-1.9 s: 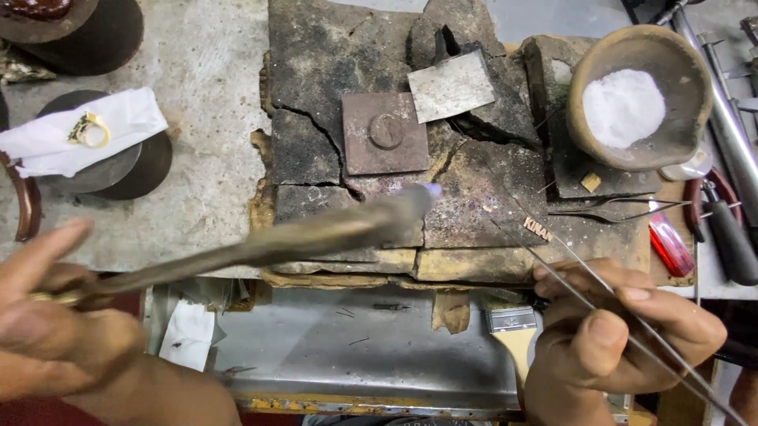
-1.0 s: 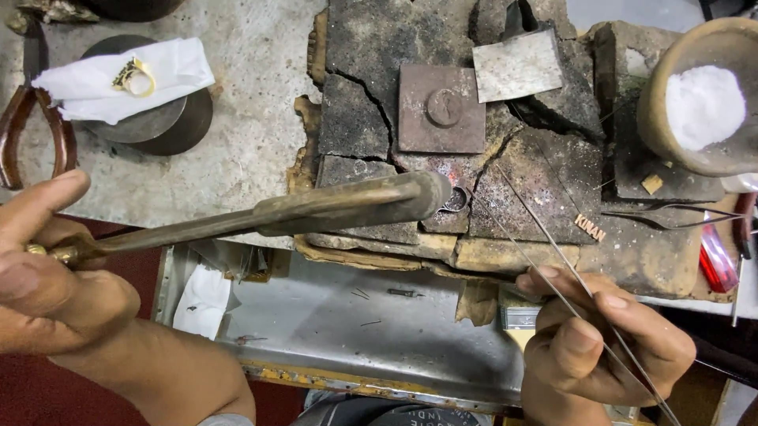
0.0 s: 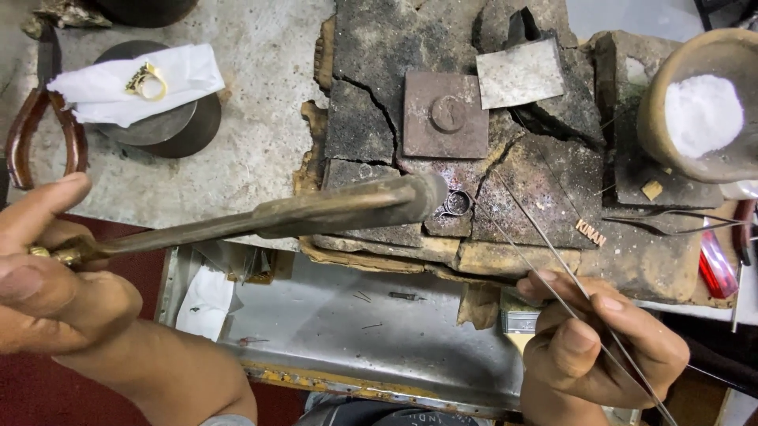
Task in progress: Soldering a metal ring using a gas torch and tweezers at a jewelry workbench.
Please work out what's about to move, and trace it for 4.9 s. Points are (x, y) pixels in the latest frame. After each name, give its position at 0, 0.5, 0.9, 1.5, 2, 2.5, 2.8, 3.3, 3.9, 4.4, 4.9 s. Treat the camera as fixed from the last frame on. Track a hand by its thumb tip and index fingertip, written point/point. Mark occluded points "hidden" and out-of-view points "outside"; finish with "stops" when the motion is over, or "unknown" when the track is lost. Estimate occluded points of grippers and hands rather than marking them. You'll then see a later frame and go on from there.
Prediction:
gas torch: (251, 221) (288, 232) (298, 233) (272, 221) (304, 230) (276, 221) (276, 222) (319, 240) (309, 230) (302, 227) (294, 226)
left hand: (1, 267)/(70, 186) (31, 266)/(102, 176) (43, 259)/(111, 176) (23, 263)/(84, 180) (55, 254)/(120, 180) (29, 262)/(91, 179) (31, 261)/(92, 180) (78, 250)/(125, 178) (60, 254)/(123, 178) (46, 256)/(112, 180) (34, 260)/(97, 181)

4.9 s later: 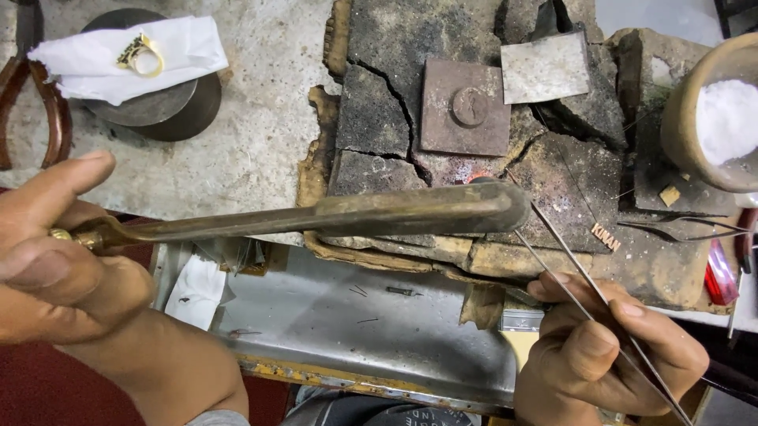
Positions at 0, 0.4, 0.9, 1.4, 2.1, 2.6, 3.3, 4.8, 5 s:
long steel tweezers: (603, 314) (606, 316) (607, 315) (605, 315) (607, 317) (603, 318) (602, 319) (605, 320) (617, 322)
right hand: (607, 332)/(635, 315) (612, 332)/(638, 318) (611, 331)/(640, 319) (610, 331)/(640, 320) (607, 336)/(639, 319) (603, 330)/(635, 319) (600, 333)/(638, 320) (604, 332)/(638, 321) (614, 338)/(648, 325)

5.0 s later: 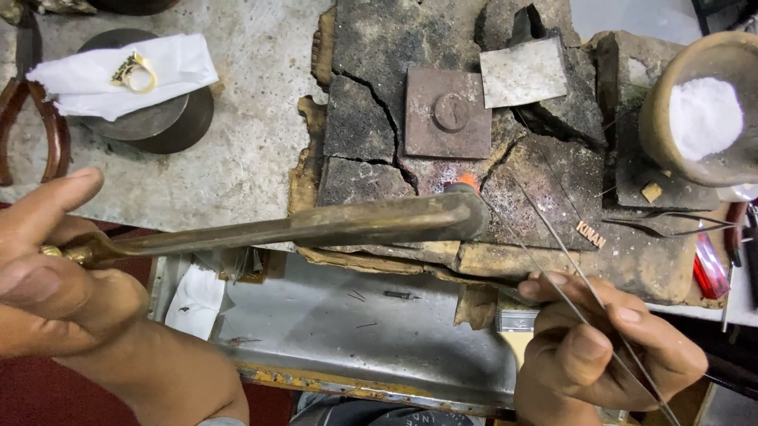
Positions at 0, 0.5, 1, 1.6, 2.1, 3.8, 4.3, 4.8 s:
gas torch: (281, 231) (272, 229) (283, 229) (263, 229) (296, 236) (303, 246) (178, 172) hidden
long steel tweezers: (598, 317) (590, 319) (588, 317) (590, 319) (592, 317) (591, 316) (621, 325) (578, 316)
left hand: (6, 272)/(79, 177) (10, 268)/(78, 178) (23, 265)/(89, 174) (11, 271)/(72, 175) (34, 265)/(96, 177) (47, 269)/(109, 175) outside/(51, 287) unknown
right hand: (595, 333)/(629, 319) (593, 344)/(621, 311) (588, 340)/(617, 312) (591, 340)/(621, 315) (594, 343)/(624, 315) (592, 332)/(628, 313) (629, 332)/(647, 324) (568, 334)/(598, 320)

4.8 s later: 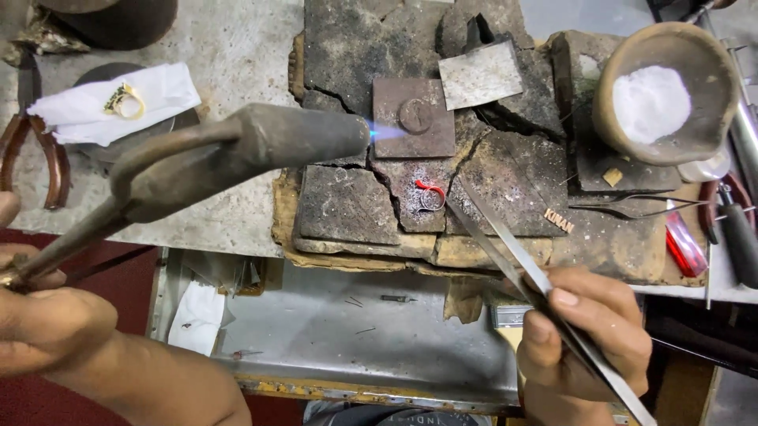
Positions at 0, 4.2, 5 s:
long steel tweezers: (547, 298) hidden (566, 345)
right hand: (539, 316)/(566, 301) outside/(601, 404) (545, 340)/(568, 323)

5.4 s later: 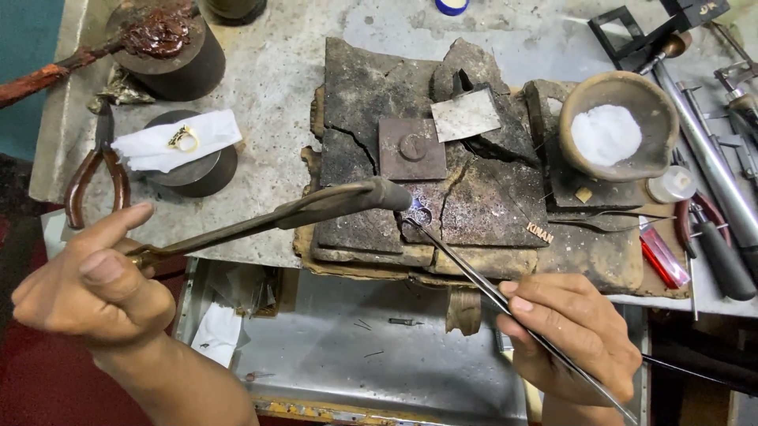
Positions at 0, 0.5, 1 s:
gas torch: (272, 219) (266, 229) (228, 130)
long steel tweezers: (523, 322) (544, 325) (541, 322)
left hand: (85, 253)/(140, 209) (93, 264)/(135, 212) (103, 242)/(103, 171)
right hand: (505, 318)/(516, 304) (519, 324)/(531, 301) (510, 311)/(519, 299)

